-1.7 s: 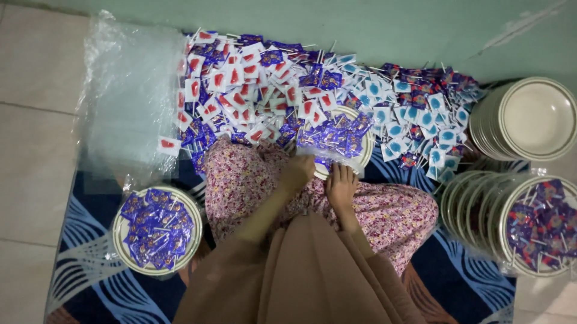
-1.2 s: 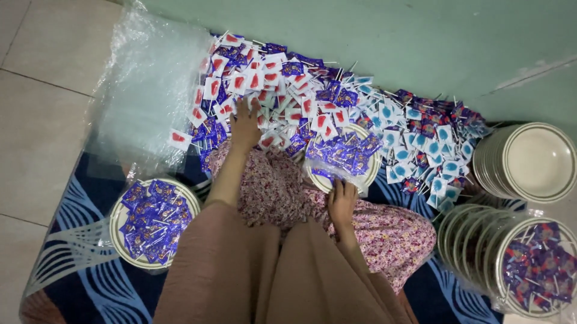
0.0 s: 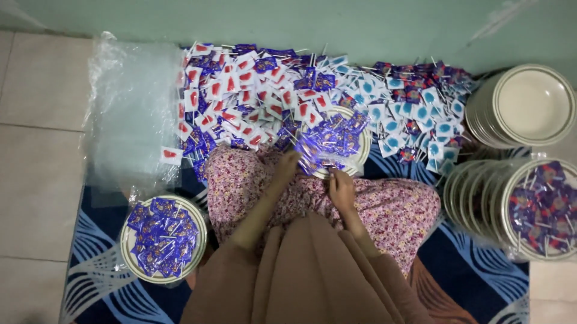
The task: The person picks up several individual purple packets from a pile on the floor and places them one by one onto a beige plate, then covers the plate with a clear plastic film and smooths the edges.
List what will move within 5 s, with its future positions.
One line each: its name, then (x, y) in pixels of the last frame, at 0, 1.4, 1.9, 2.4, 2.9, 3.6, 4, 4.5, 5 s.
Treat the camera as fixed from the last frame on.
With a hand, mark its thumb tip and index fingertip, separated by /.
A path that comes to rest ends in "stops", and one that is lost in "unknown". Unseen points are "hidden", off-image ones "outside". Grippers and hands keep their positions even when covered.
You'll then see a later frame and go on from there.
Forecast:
bunch of purple lollipop packets: (309, 155) (324, 163) (324, 165) (325, 165) (325, 157) (325, 157) (325, 157) (325, 157) hidden
bunch of purple lollipop packets: hidden hidden hidden hidden hidden hidden (251, 106) (250, 108) (320, 168)
left hand: (303, 155)/(303, 153) (317, 171)/(317, 156) (321, 172)/(316, 157) (322, 171)/(317, 156) (272, 135)/(272, 134) (250, 123)/(246, 111) (258, 117)/(257, 112) (258, 108)/(251, 109) (325, 165)/(318, 159)

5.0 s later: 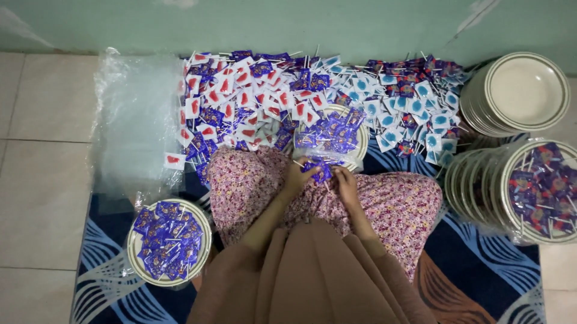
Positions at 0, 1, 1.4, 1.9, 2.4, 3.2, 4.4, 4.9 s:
bunch of purple lollipop packets: (317, 171) (333, 169) (329, 170) (328, 166) (327, 170) (332, 168) (323, 163) (323, 163)
left hand: (322, 168)/(314, 162) (316, 168)/(313, 163) (316, 175)/(320, 160) (322, 173)/(318, 154) (326, 175)/(321, 162) (338, 162)/(324, 163) (313, 173)/(315, 160) (264, 133)/(258, 128)
right hand: (336, 170)/(331, 167) (341, 174)/(350, 170) (339, 173)/(341, 168) (335, 180)/(337, 167) (331, 181)/(330, 170) (329, 182)/(335, 168) (325, 178)/(331, 161) (327, 179)/(330, 166)

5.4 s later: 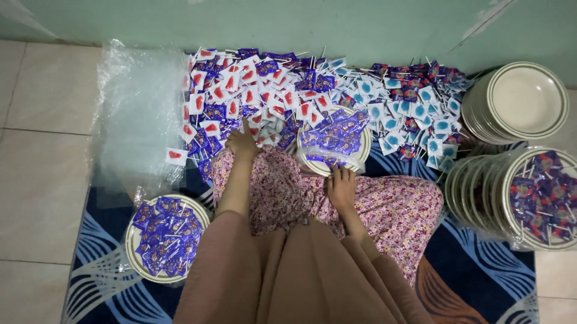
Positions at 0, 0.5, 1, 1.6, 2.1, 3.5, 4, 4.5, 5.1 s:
bunch of purple lollipop packets: hidden (247, 129) (253, 115) (319, 169) (324, 171) (324, 164) stops
left hand: (261, 152)/(243, 120) (260, 134)/(255, 130) (254, 121)/(251, 116) (317, 173)/(315, 171) (312, 161)/(310, 167) (316, 177)/(322, 160) (316, 176)/(322, 160) (317, 174)/(322, 160) (322, 175)/(326, 163)
right hand: (329, 178)/(332, 164) (329, 177)/(331, 164) (328, 175)/(330, 164) (338, 167)/(333, 164) (333, 174)/(335, 172) (328, 174)/(337, 161) (323, 173)/(331, 160) (328, 171)/(338, 160) (322, 174)/(328, 160)

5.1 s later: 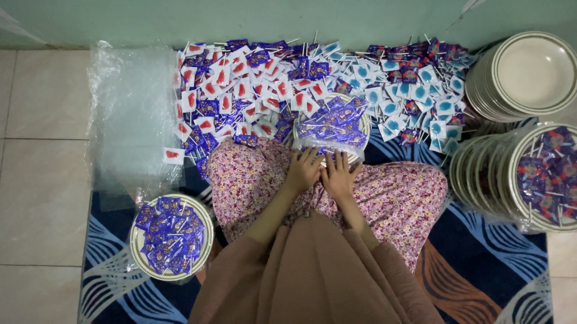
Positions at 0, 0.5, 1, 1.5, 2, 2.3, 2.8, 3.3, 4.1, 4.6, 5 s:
bunch of purple and white lollipop packets: hidden hidden hidden hidden (248, 118) (243, 112) (275, 127) (317, 174) (325, 158) stops
left hand: (320, 168)/(323, 155) (227, 129)/(227, 124) (242, 122)/(243, 118) (246, 129)/(247, 129) (249, 122)/(250, 122) (248, 112)/(242, 114) (266, 121)/(267, 120) (316, 165)/(314, 159) (314, 173)/(317, 171) (314, 154)/(316, 149) (320, 157)/(316, 143)
right hand: (320, 167)/(326, 152) (323, 164)/(329, 151) (325, 163)/(330, 150) (326, 163)/(330, 150) (325, 164)/(330, 151) (325, 164)/(330, 151) (332, 161)/(335, 154) (329, 166)/(327, 160) (349, 159)/(347, 156) (330, 166)/(338, 152) (329, 166)/(334, 158)

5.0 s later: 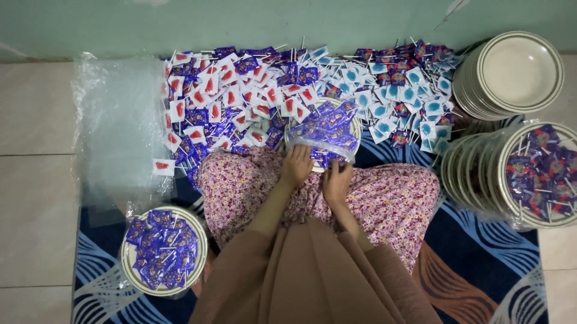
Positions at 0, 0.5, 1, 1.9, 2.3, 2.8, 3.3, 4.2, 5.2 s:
bunch of purple and white lollipop packets: hidden hidden hidden hidden hidden hidden hidden (238, 109) (233, 124)
left hand: (315, 159)/(310, 146) (320, 148)/(307, 145) (317, 147)/(311, 145) (304, 166)/(303, 155) (245, 135)/(240, 128) (250, 144)/(229, 132) (242, 140)/(237, 137) (239, 122)/(240, 127) (240, 129)/(240, 133)

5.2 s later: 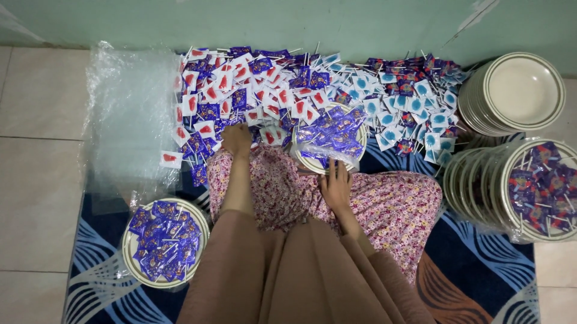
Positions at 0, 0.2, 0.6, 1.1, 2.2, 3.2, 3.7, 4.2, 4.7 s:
bunch of purple and white lollipop packets: (237, 121) (232, 136) (234, 133) (247, 129) (313, 170) (318, 161) stops
left hand: (243, 126)/(243, 131) (249, 130)/(250, 134) (253, 130)/(253, 131) (261, 133)/(261, 126) (312, 168)/(309, 165) (306, 161)/(312, 158) (313, 168)/(315, 166) (316, 172)/(316, 153) (319, 173)/(316, 156)
right hand: (321, 176)/(331, 157) (320, 176)/(330, 157) (321, 176)/(330, 158) (321, 176)/(330, 157) (337, 163)/(329, 158) (326, 177)/(334, 162) (326, 178)/(335, 163) (322, 179)/(330, 164) (320, 178)/(331, 165)

